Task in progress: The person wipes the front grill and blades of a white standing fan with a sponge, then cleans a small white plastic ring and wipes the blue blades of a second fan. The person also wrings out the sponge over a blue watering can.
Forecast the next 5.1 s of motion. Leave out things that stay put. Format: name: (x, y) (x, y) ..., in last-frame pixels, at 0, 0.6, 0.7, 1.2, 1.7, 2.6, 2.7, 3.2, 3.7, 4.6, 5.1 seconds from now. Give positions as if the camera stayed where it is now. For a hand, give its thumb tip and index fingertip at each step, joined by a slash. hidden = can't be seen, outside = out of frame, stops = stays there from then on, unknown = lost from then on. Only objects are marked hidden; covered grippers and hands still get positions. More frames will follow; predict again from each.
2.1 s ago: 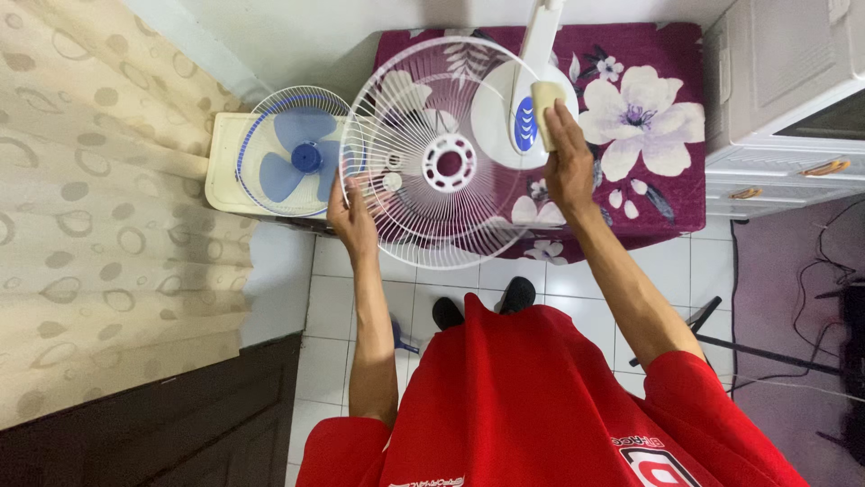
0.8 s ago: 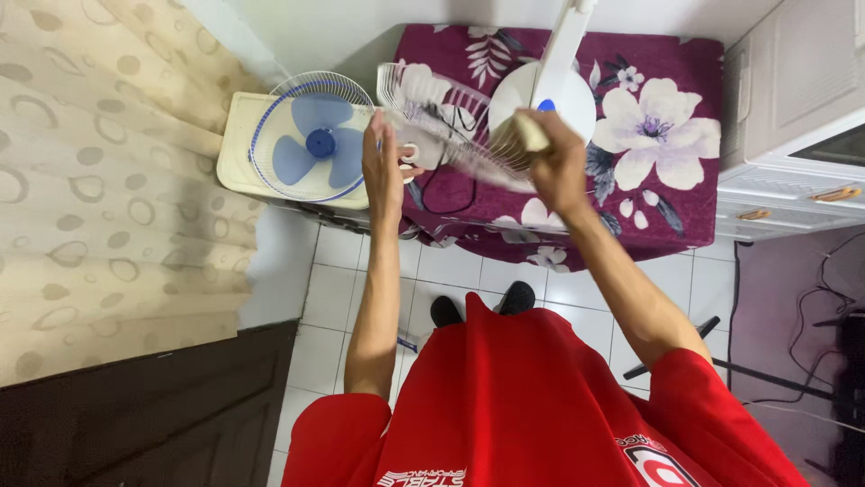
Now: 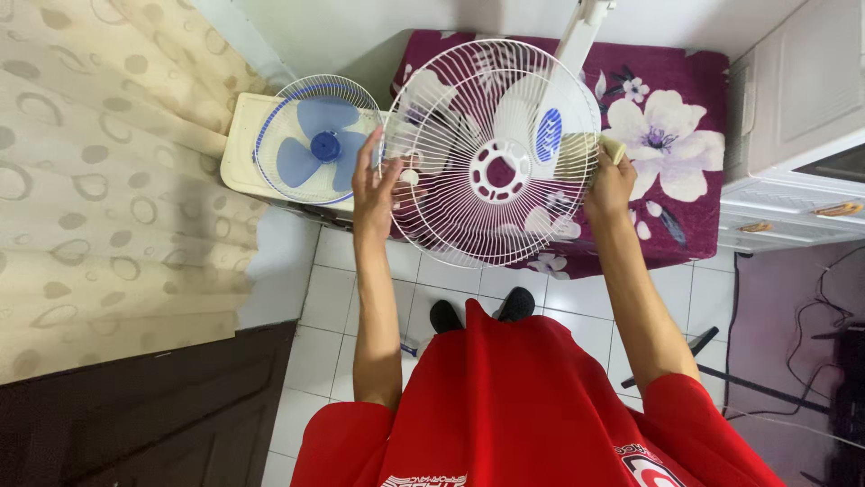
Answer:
white wire fan grill: (492, 154) (503, 170) (497, 169) (482, 153) (501, 149) (478, 154) (481, 157) (488, 151) (495, 151) (515, 157) (499, 153)
yellow sponge: (589, 152) (583, 94) (564, 89) (473, 172) (486, 148) (519, 157) (543, 125) (511, 153) (485, 162) (528, 122) (508, 167)
left hand: (397, 162)/(379, 130) (430, 166)/(428, 142) (429, 167)/(429, 142) (401, 164)/(399, 139) (409, 155)/(407, 135) (405, 160)/(403, 139) (408, 163)/(408, 144) (415, 159)/(414, 140) (427, 164)/(427, 145) (421, 160)/(422, 140) (398, 159)/(401, 141)
right hand: (601, 150)/(595, 137) (578, 117)/(590, 82) (564, 119)/(565, 79) (493, 200)/(472, 167) (485, 180)/(475, 147) (523, 180)/(526, 149) (536, 146)/(550, 113) (518, 191)/(508, 145) (493, 204)/(477, 159) (530, 164)/(518, 121) (543, 161)/(567, 119)

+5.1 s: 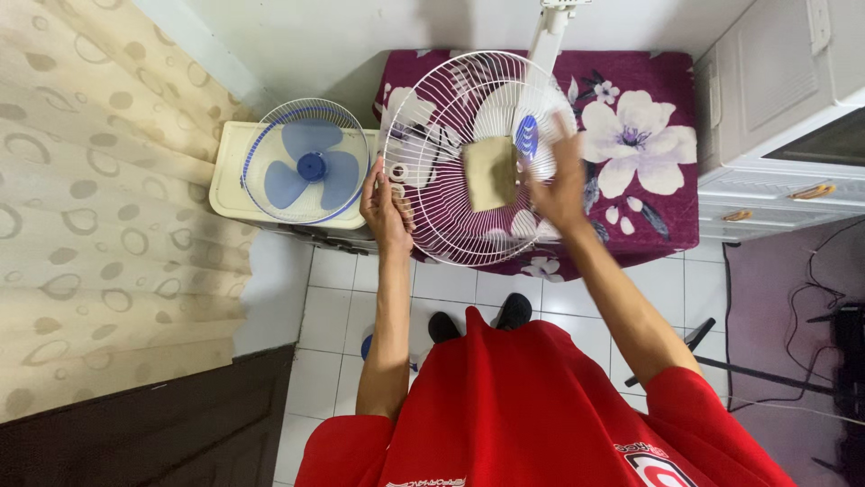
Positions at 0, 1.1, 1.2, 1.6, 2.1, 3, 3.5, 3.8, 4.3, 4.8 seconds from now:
white wire fan grill: (480, 160) (499, 185) (493, 178) (490, 170) (492, 173) (490, 169) (499, 171) (485, 164) (492, 167) (505, 163)
yellow sponge: (489, 173) (501, 218) (500, 206) (493, 202) (549, 112) (534, 113) (512, 160) (522, 169) (469, 185) (509, 104)
left hand: (381, 173)/(382, 156) (410, 166)/(409, 146) (402, 164)/(401, 147) (400, 170)/(397, 152) (417, 171)/(421, 152) (412, 167)/(416, 152) (412, 173)/(417, 160) (410, 169)/(414, 154) (431, 169)/(435, 152) (416, 169)/(421, 154)
right hand: (523, 164)/(542, 123) (539, 123)/(552, 95) (518, 161)/(537, 129) (493, 214)/(509, 187) (539, 128)/(551, 98) (542, 127)/(537, 95) (500, 182)/(500, 152) (523, 182)/(523, 145) (482, 206)/(455, 182) (526, 128)/(500, 90)

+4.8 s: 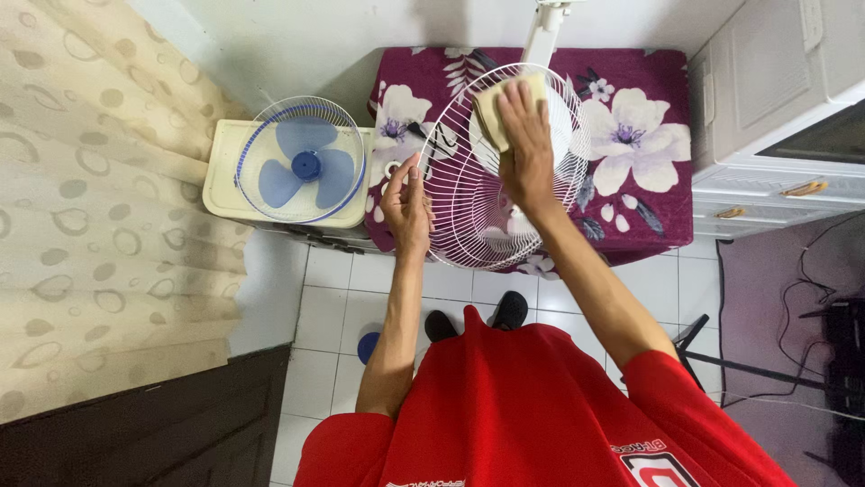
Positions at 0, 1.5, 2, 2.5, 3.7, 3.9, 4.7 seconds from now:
white wire fan grill: (504, 166) (482, 159) (486, 158) (490, 191) (481, 169) (490, 174) (501, 192)
yellow sponge: (508, 108) (495, 175) (585, 118) (550, 126) (516, 154) (539, 137) (550, 134)
left hand: (416, 173)/(420, 157) (387, 176)/(392, 162) (377, 185)/(378, 171) (394, 164)/(393, 145) (385, 168)/(392, 161) (385, 171)/(392, 166) (398, 179)/(404, 187)
right hand: (524, 132)/(499, 94) (507, 205)/(483, 174) (592, 117)/(586, 110) (555, 115)/(546, 116) (525, 152)/(522, 141) (548, 121)/(552, 114) (551, 116)/(553, 116)

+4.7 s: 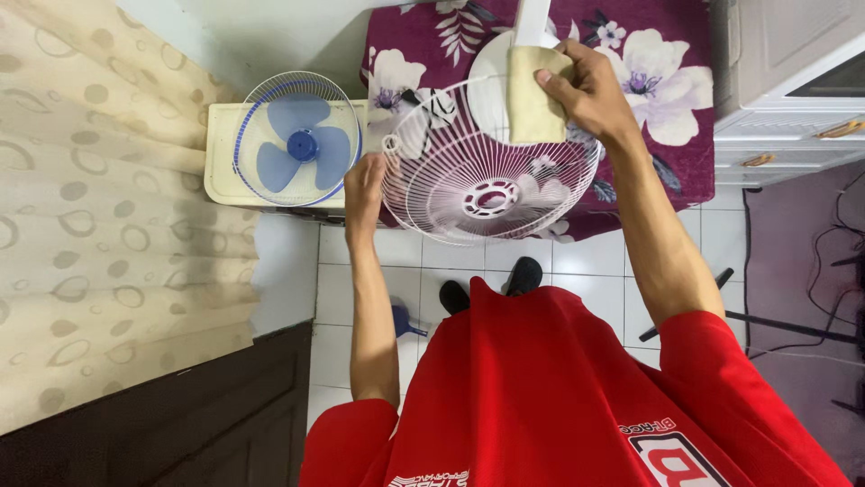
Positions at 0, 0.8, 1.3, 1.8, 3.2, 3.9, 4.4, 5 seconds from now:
white wire fan grill: (491, 162) (487, 127) (498, 135) (507, 153) (511, 112) (511, 95) (499, 68) (492, 85)
yellow sponge: (539, 95) (575, 26) (480, 85) (492, 123) (624, 53) (541, 92) (512, 54) outside
left hand: (381, 157)/(390, 165) (394, 139)/(406, 153) (406, 140)/(417, 153) (414, 144)/(421, 162) (400, 136)/(411, 151) (404, 109)/(417, 125) (406, 86)/(418, 104) (385, 85)/(397, 103)
right hand: (539, 75)/(542, 74) (568, 52)/(588, 9) (481, 110)/(467, 100) (493, 153)/(480, 141) (619, 59)/(644, 40) (564, 94)/(574, 76) (497, 83)/(502, 46) (597, 9)/outside

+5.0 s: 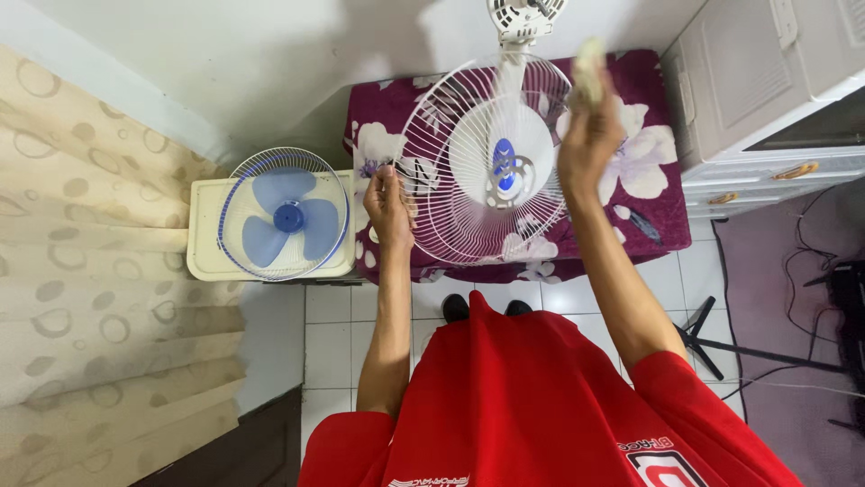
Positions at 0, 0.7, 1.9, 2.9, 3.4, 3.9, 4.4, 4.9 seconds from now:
white wire fan grill: (489, 161) (465, 177) (480, 162) (512, 164) (525, 154) (513, 145) (525, 143) (543, 143)
yellow sponge: (587, 74) (510, 77) (584, 103) (481, 140) (532, 115) (549, 127) (565, 113) (527, 169)
left hand: (389, 168)/(401, 182) (397, 167)/(406, 179) (366, 184)/(385, 178) (452, 149)/(443, 167) (441, 139)/(444, 173) (420, 135)/(423, 172) (433, 141)/(438, 175) (448, 148)/(456, 181)
right hand: (580, 94)/(596, 62) (515, 119)/(513, 91) (585, 105)/(579, 90) (496, 150)/(466, 133) (534, 145)/(513, 120) (556, 143)/(533, 127) (546, 146)/(559, 108) (526, 202)/(520, 163)

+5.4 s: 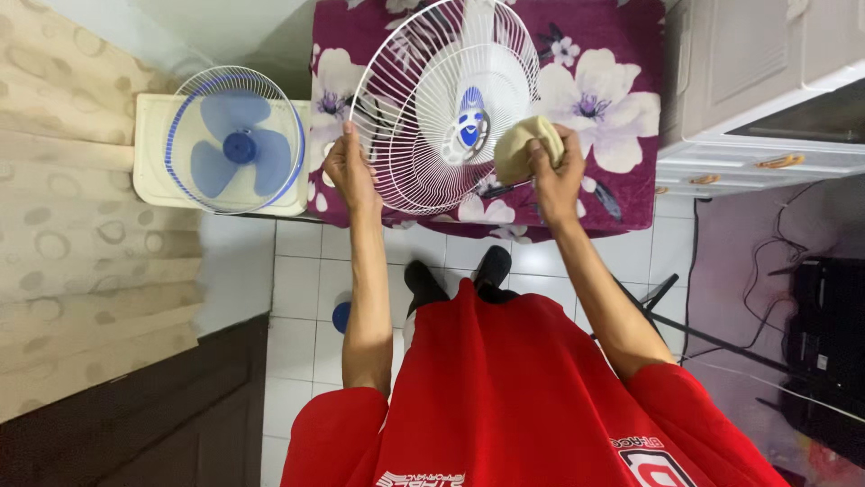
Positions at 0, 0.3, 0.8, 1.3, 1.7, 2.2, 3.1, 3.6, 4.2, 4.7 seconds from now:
white wire fan grill: (446, 108) (404, 114) (338, 120) (331, 106) (360, 97) (441, 57) (455, 4) outside outside outside
yellow sponge: (526, 149) (499, 171) (437, 172) stops
left hand: (346, 126)/(358, 159) (313, 141)/(328, 171) (259, 162)/(280, 187) (306, 146)/(325, 147) (359, 122)/(369, 117) (339, 118)/(313, 99) (316, 54)/(308, 29) (344, 15)/outside outside outside
right hand: (536, 147)/(543, 136) (509, 167)/(512, 164) (445, 170)/(449, 165) (387, 205)/(403, 160) (429, 165)/(429, 130) (525, 112)/(527, 95) (583, 14)/outside outside outside outside

